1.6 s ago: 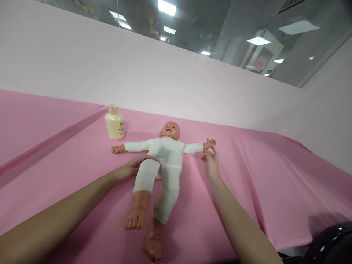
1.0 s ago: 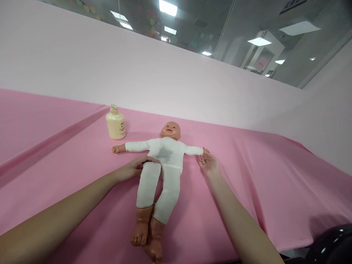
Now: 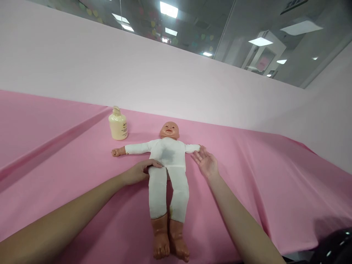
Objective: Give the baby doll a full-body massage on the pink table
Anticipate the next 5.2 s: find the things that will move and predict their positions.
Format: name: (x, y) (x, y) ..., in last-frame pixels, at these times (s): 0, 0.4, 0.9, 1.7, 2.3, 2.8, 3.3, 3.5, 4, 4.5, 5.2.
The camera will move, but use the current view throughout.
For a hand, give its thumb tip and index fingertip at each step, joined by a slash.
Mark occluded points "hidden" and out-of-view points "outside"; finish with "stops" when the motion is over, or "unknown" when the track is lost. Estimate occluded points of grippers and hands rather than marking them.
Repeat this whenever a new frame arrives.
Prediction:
left hand: (154, 177)/(163, 167) (151, 176)/(160, 170) (150, 174)/(159, 171) (149, 168)/(157, 166) (145, 158)/(148, 158) (143, 152)/(140, 145) (131, 141)/(130, 138) (130, 140)/(132, 139) (123, 138)/(131, 145) (125, 138)/(128, 146) (128, 139)/(137, 145)
right hand: (207, 152)/(204, 147) (199, 153)/(196, 148) (186, 163)/(183, 155) (188, 163)/(186, 155) (192, 160)/(193, 153) (197, 160)/(202, 153) (204, 157)/(214, 151) (198, 152)/(206, 143) (125, 148)/(127, 137) (132, 143)/(129, 145) (135, 144)/(135, 148)

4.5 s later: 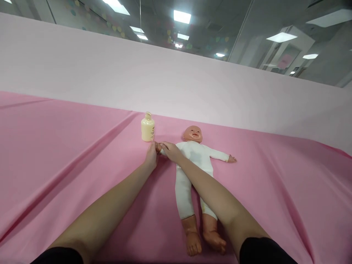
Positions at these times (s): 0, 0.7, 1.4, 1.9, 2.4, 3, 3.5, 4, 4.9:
left hand: (155, 140)/(157, 147) (159, 140)/(164, 147) (160, 141)/(164, 148) stops
right hand: (162, 145)/(158, 146) (165, 145)/(164, 149) (165, 145)/(164, 150) (166, 146)/(164, 149) (166, 146)/(164, 150) (166, 147)/(165, 150) (165, 156)/(163, 150) (165, 155)/(162, 148) (163, 149)/(160, 143)

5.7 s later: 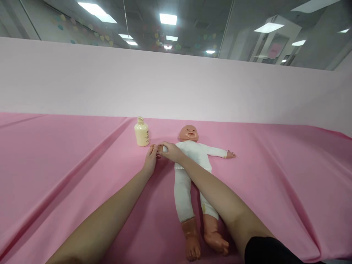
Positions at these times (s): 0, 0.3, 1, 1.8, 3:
left hand: (157, 146)/(159, 147) (156, 146)/(160, 147) (157, 147)/(156, 144) (156, 149)/(156, 145) (155, 153)/(160, 150)
right hand: (158, 151)/(158, 146) (159, 152)/(158, 147) (161, 148)/(157, 147) (164, 152)/(157, 149) (166, 146)/(164, 144)

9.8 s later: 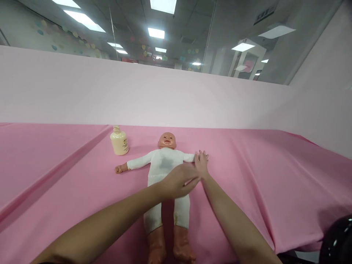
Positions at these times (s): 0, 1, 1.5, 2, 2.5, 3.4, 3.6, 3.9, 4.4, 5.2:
left hand: (198, 179)/(205, 181) (151, 258)/(148, 246) outside/(164, 262) outside/(172, 253) (169, 253)/(174, 232) (163, 234)/(168, 225) (161, 227)/(161, 230) (159, 226)/(163, 230) (160, 231)/(158, 237) (159, 232)/(162, 238)
right hand: (195, 155)/(197, 150) (170, 241)/(161, 219) (167, 230)/(172, 222) (166, 206)/(175, 214) (172, 223)/(161, 214) (163, 243)/(158, 210) (165, 245)/(159, 211) (171, 235)/(162, 212) (172, 237)/(166, 225) (166, 240)/(165, 232)

